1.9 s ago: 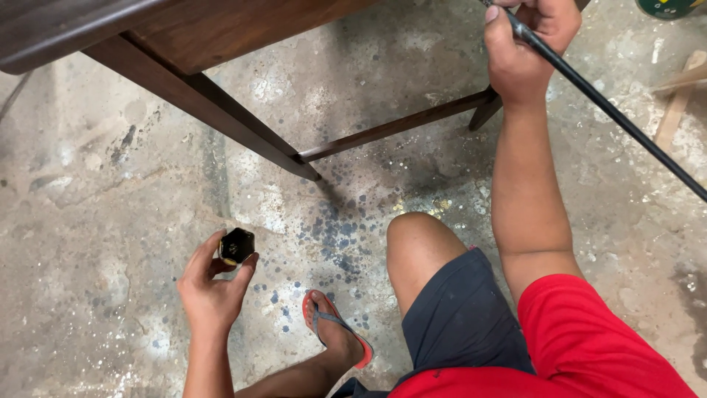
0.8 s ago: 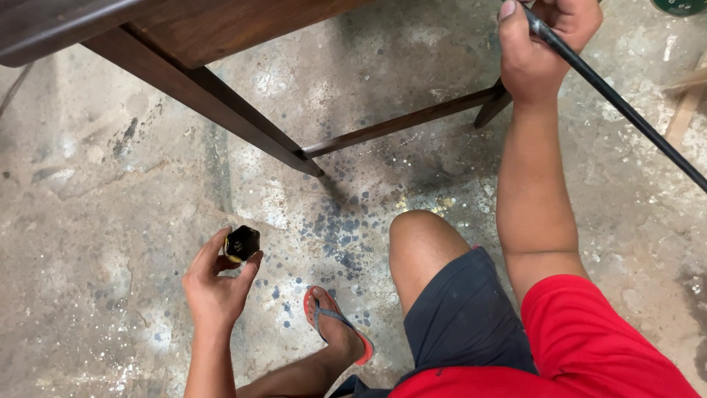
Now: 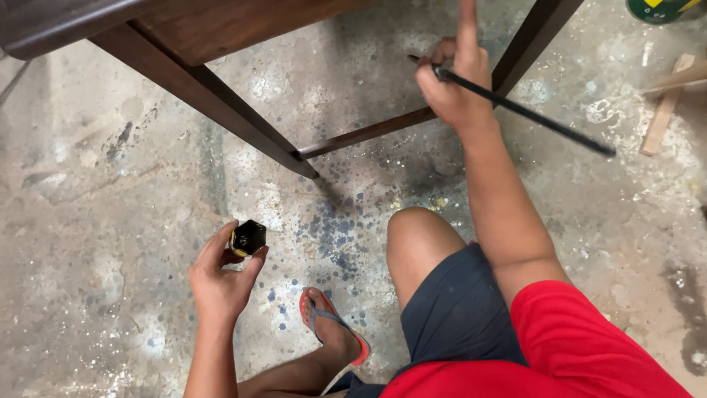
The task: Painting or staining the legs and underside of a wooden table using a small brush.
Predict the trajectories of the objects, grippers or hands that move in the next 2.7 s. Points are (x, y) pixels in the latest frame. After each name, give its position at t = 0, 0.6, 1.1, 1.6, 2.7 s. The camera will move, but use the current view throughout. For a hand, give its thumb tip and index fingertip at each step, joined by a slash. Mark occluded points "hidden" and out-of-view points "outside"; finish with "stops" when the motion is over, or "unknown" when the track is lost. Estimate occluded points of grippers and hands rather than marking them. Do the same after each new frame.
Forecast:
long black paintbrush: (510, 105) (511, 172) (445, 160) (413, 184) (372, 203)
small yellow hexagonal stain cup: (247, 239) (251, 236) (266, 228) (266, 235) (282, 234)
left hand: (261, 253)/(236, 224) (265, 250)/(241, 220) (280, 242)/(252, 212) (279, 248)/(256, 215) (279, 254)/(269, 215)
right hand: (430, 63)/outside (411, 117)/(420, 118) (345, 165)/(343, 156) (309, 221)/(307, 218) (312, 216)/(319, 219)

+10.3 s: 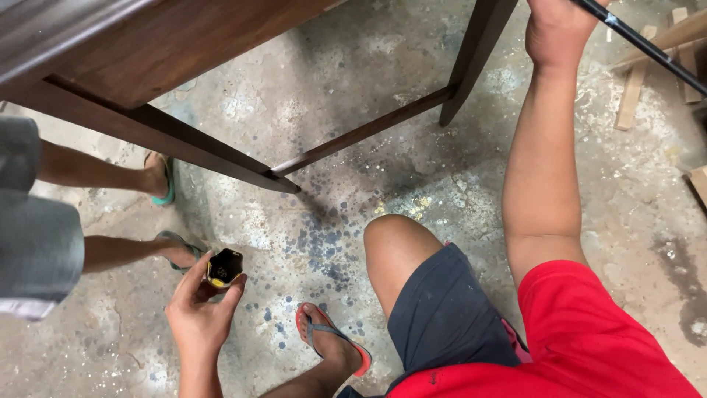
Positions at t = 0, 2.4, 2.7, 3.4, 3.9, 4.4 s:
long black paintbrush: (635, 39) (635, 57) (562, 113) (417, 179) (360, 242) (400, 225)
small yellow hexagonal stain cup: (223, 269) (226, 269) (221, 270) (235, 339) (271, 276) (276, 247)
left hand: (240, 281)/(213, 254) (242, 282)/(215, 256) (237, 282)/(208, 256) (257, 345)/(226, 329) (282, 287)/(262, 263) (283, 262)/(272, 236)
right hand: (555, 3)/(579, 15) outside/(564, 19) (458, 71)/(453, 70) (357, 180)/(355, 175) (308, 266)/(307, 262) (350, 231)/(348, 228)

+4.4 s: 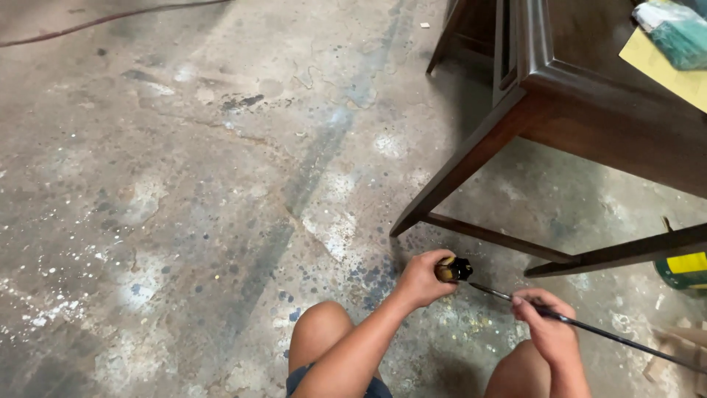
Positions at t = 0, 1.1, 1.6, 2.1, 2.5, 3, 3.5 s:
long black paintbrush: (583, 326) (535, 324) (530, 301) (540, 298) (544, 302) (539, 298) (533, 291)
small yellow hexagonal stain cup: (454, 270) (471, 272) (445, 272) (452, 274) (457, 276) stops
left hand: (453, 285)/(455, 260) (478, 290)/(476, 265) (450, 286)/(446, 256) (459, 289)/(451, 260) (466, 291)/(457, 261) (466, 295)/(458, 266) (469, 295)/(462, 267)
right hand: (516, 301)/(514, 298) (510, 299)/(509, 297) (499, 276)/(491, 267) (507, 272)/(500, 263) (515, 276)/(506, 267) (515, 277)/(506, 269) (513, 275)/(506, 274)

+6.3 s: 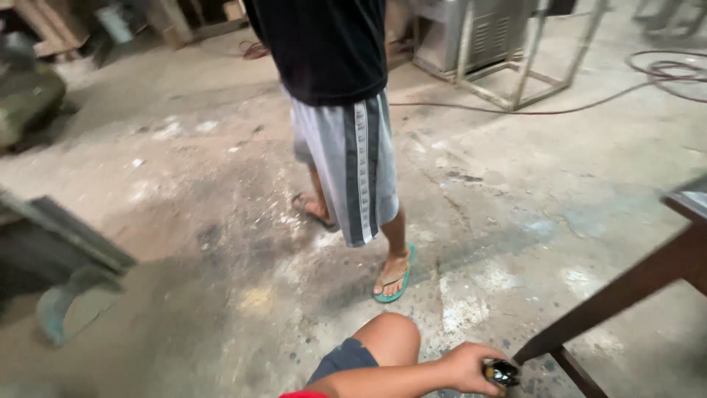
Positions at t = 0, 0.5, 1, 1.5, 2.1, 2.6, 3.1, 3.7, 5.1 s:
small yellow hexagonal stain cup: (500, 373) (529, 366) (546, 381) (536, 365) (548, 381) (555, 385) (548, 378) (540, 368) (431, 337)
left hand: (499, 390)/(512, 363) (530, 376)/(547, 357) outside/(561, 366) (532, 381)/(547, 353) (536, 391)/(559, 364) (540, 395)/(565, 369) (535, 388)/(559, 364) (541, 384)/(553, 358) (437, 356)/(439, 325)

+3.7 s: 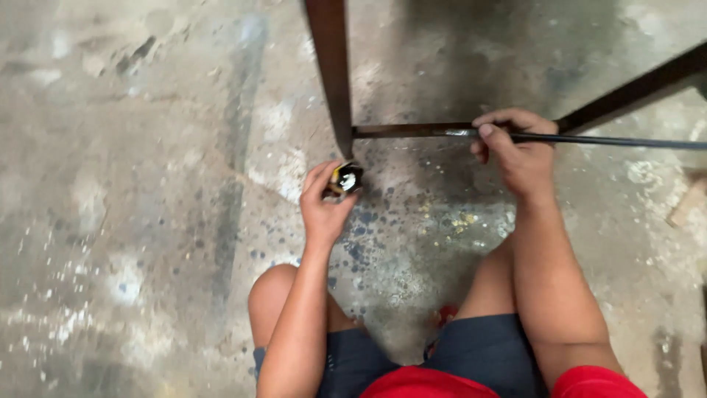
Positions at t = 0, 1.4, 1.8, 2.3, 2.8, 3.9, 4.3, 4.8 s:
long black paintbrush: (569, 139) (701, 110) (667, 115) (668, 118) (685, 117) outside outside outside
small yellow hexagonal stain cup: (345, 180) (273, 270) (276, 269) (279, 265) (282, 263) (291, 259) stops
left hand: (357, 189)/(342, 164) (294, 271)/(265, 253) (299, 273)/(268, 253) (301, 269)/(270, 251) (304, 268)/(275, 248) (312, 264)/(283, 243) stops
right hand: (482, 122)/(478, 123) (626, 48)/(618, 40) (587, 51)/(581, 42) (592, 49)/(590, 39) (609, 46)/(610, 35) (645, 52)/(652, 37) (662, 50)/(667, 39) (673, 54)/(680, 44)

